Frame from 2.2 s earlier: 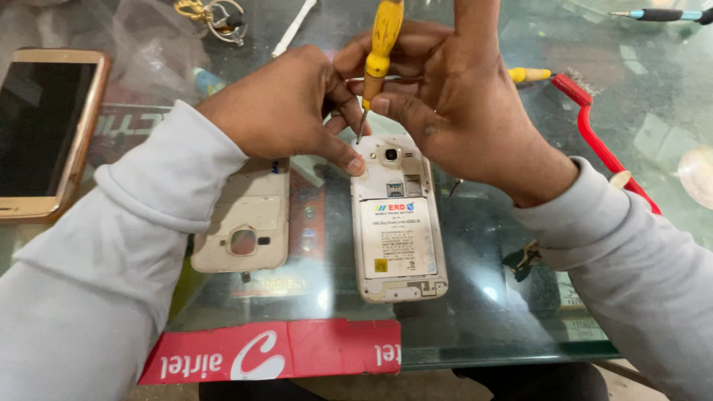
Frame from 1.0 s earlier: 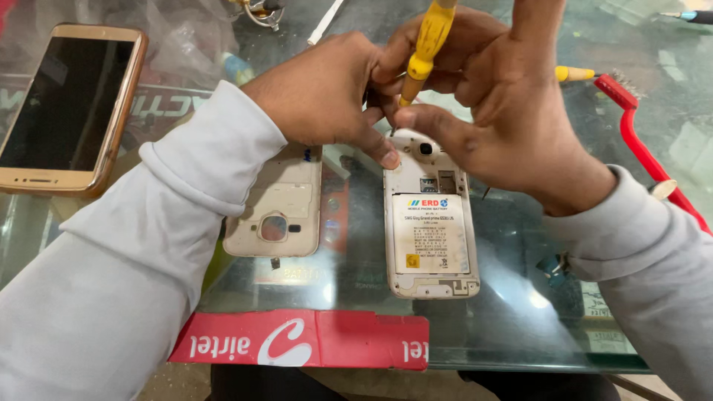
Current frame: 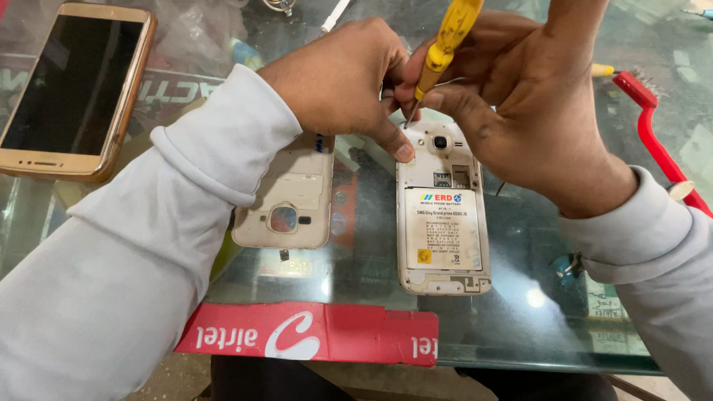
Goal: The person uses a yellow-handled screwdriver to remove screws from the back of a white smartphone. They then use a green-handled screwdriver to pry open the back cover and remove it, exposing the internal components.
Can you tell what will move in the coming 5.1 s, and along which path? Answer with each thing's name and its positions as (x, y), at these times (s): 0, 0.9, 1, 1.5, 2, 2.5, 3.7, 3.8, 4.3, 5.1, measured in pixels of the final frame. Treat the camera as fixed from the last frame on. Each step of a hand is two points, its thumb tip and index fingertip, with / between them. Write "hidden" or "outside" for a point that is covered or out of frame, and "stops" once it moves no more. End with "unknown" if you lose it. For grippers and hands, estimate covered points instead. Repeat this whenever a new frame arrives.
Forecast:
yellow-handled screwdriver: (440, 56) (589, 11) (632, 33) (505, 120) (504, 126) (545, 81) (541, 44) (555, 32) (556, 38) (553, 42)
white phone back cover: (286, 190) (286, 190) (286, 190) (286, 190) (286, 190) (287, 165) (295, 170) stops
left hand: (402, 161)/(398, 120) (399, 163)/(398, 123) (400, 164)/(402, 120) (387, 183)/(429, 114) (378, 178)/(428, 118) (275, 101)/(284, 73) (416, 122)/(412, 103) (424, 108)/(421, 93) (427, 111)/(447, 101) (425, 121)/(436, 117)
right hand: (433, 90)/outside (523, 95)/outside (531, 110)/outside (479, 222)/(462, 100) (477, 222)/(468, 115) (479, 131)/(493, 67) (607, 6)/outside outside outside (611, 9)/outside

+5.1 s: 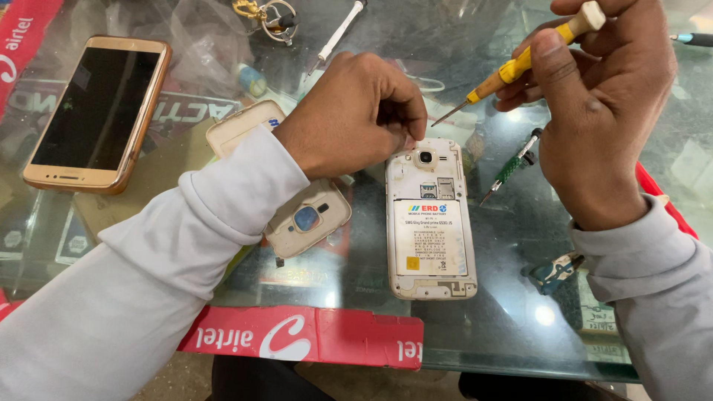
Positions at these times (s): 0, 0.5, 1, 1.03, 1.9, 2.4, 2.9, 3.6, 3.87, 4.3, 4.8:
yellow-handled screwdriver: (511, 70) (510, 72) (510, 72) (510, 72) (514, 70) (513, 70) (513, 69) (514, 72) (514, 72) (533, 58) (529, 45)
left hand: (404, 139)/(414, 136) (408, 148)/(409, 140) (407, 148)/(407, 141) (408, 148)/(407, 141) (407, 144)/(409, 141) (405, 147)/(408, 142) (408, 145)/(409, 140) (402, 148)/(409, 144) (401, 149)/(411, 144) (402, 149)/(414, 141) (397, 161)/(408, 135)
right hand: (557, 43)/(563, 25) (548, 39)/(565, 24) (546, 41)/(566, 22) (546, 41)/(566, 22) (552, 42)/(567, 25) (551, 40)/(569, 26) (554, 41)/(569, 24) (552, 44)/(566, 30) (555, 47)/(567, 30) (586, 42)/(599, 16) (549, 44)/outside

